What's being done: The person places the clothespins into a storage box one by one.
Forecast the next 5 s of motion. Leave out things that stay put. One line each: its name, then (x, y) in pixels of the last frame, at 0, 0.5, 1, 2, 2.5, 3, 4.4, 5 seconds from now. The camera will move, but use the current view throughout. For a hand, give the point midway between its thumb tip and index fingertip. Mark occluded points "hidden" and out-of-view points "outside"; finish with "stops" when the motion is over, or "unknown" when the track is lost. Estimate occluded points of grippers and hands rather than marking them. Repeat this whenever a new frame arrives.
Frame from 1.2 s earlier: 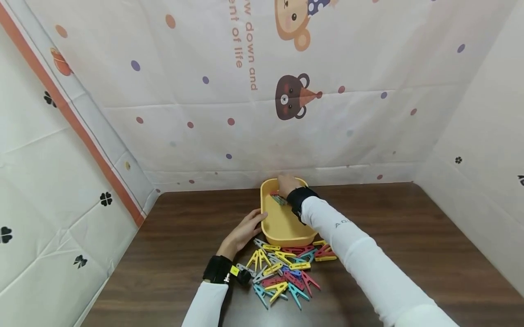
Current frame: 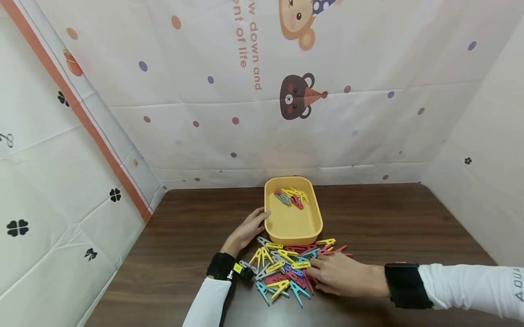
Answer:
red clothespin: (310, 282) (316, 287) (313, 285) (308, 193) (299, 196) hidden (299, 195) (299, 195)
red clothespin: (341, 251) (341, 251) (341, 251) (341, 251) (341, 251) (341, 251) (343, 266) (346, 268)
right hand: (315, 288) (329, 294) (312, 292) (305, 201) (297, 188) (294, 181) (349, 275) (350, 273)

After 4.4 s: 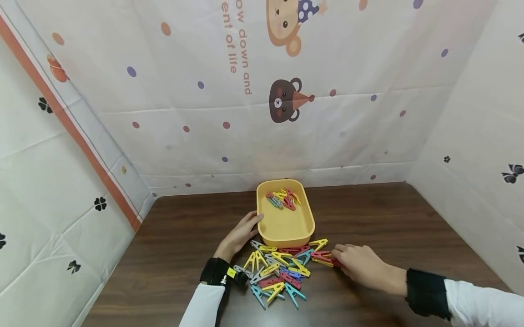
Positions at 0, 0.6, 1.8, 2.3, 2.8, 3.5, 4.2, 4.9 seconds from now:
red clothespin: (336, 261) (339, 262) (290, 195) stops
yellow clothespin: (323, 262) (323, 262) (323, 262) (323, 262) (323, 262) (323, 262) (322, 261) (339, 256)
right hand: (341, 269) (342, 267) (287, 191) (285, 195) (311, 206) (322, 258) (327, 266) (336, 255)

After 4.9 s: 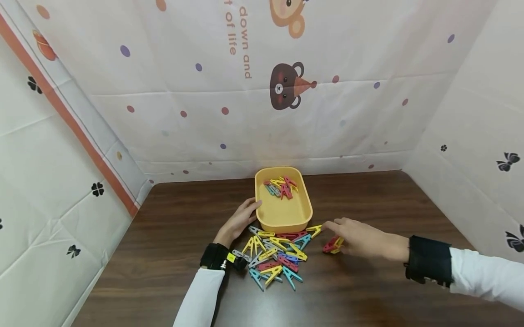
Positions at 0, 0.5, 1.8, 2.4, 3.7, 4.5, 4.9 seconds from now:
yellow clothespin: (337, 245) (296, 168) (288, 184) (285, 180) stops
red clothespin: (330, 245) (323, 237) (323, 237) (323, 237) (315, 190) (279, 182) (277, 185)
right hand: (335, 244) (300, 170) (287, 180) (324, 204) (315, 197) (283, 185) (283, 188)

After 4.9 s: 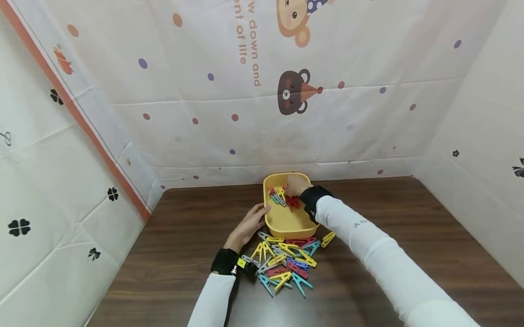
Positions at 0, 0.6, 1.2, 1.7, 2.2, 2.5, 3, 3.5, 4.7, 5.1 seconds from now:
yellow clothespin: (327, 239) (327, 239) (327, 236) (331, 245) (335, 231) (320, 186) (281, 175) (288, 186) stops
right hand: (291, 192) (321, 214) (327, 237) (338, 250) (338, 236) (322, 190) (286, 179) (287, 180) (321, 254) (321, 252)

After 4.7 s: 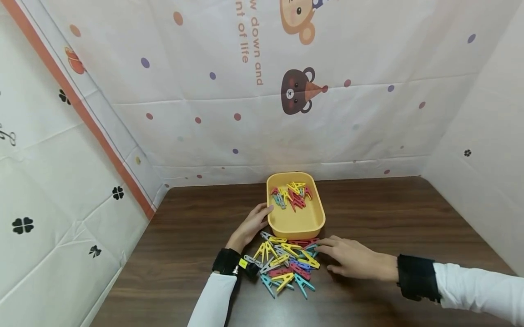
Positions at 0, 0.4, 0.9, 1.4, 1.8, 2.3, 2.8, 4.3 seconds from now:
teal clothespin: (312, 249) (320, 254) (335, 264) (330, 213) (296, 164) (297, 178) (298, 190) (298, 190)
yellow clothespin: (309, 260) (309, 260) (309, 260) (309, 260) (309, 260) (309, 260) (309, 260) (331, 271)
right hand: (322, 261) (323, 259) (333, 269) (328, 218) (298, 171) (299, 189) (305, 194) (333, 279)

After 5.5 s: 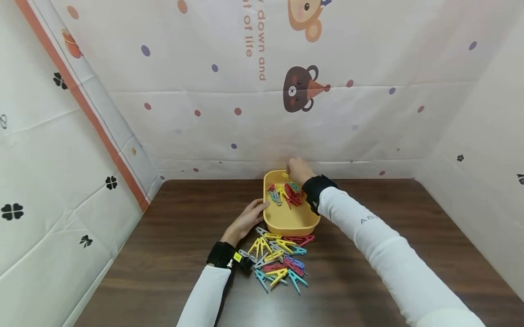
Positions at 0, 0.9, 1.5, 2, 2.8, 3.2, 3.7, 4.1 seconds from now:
yellow clothespin: (287, 175) (295, 182) stops
gray clothespin: (247, 255) (247, 255) (247, 255) (247, 255) (246, 258) (246, 262) (247, 198) (274, 160)
left hand: (269, 202) (269, 202) (269, 202) (268, 201) (249, 260) (248, 268) (255, 205) (280, 165)
right hand: (292, 177) (308, 169) (310, 189) (311, 191) stops

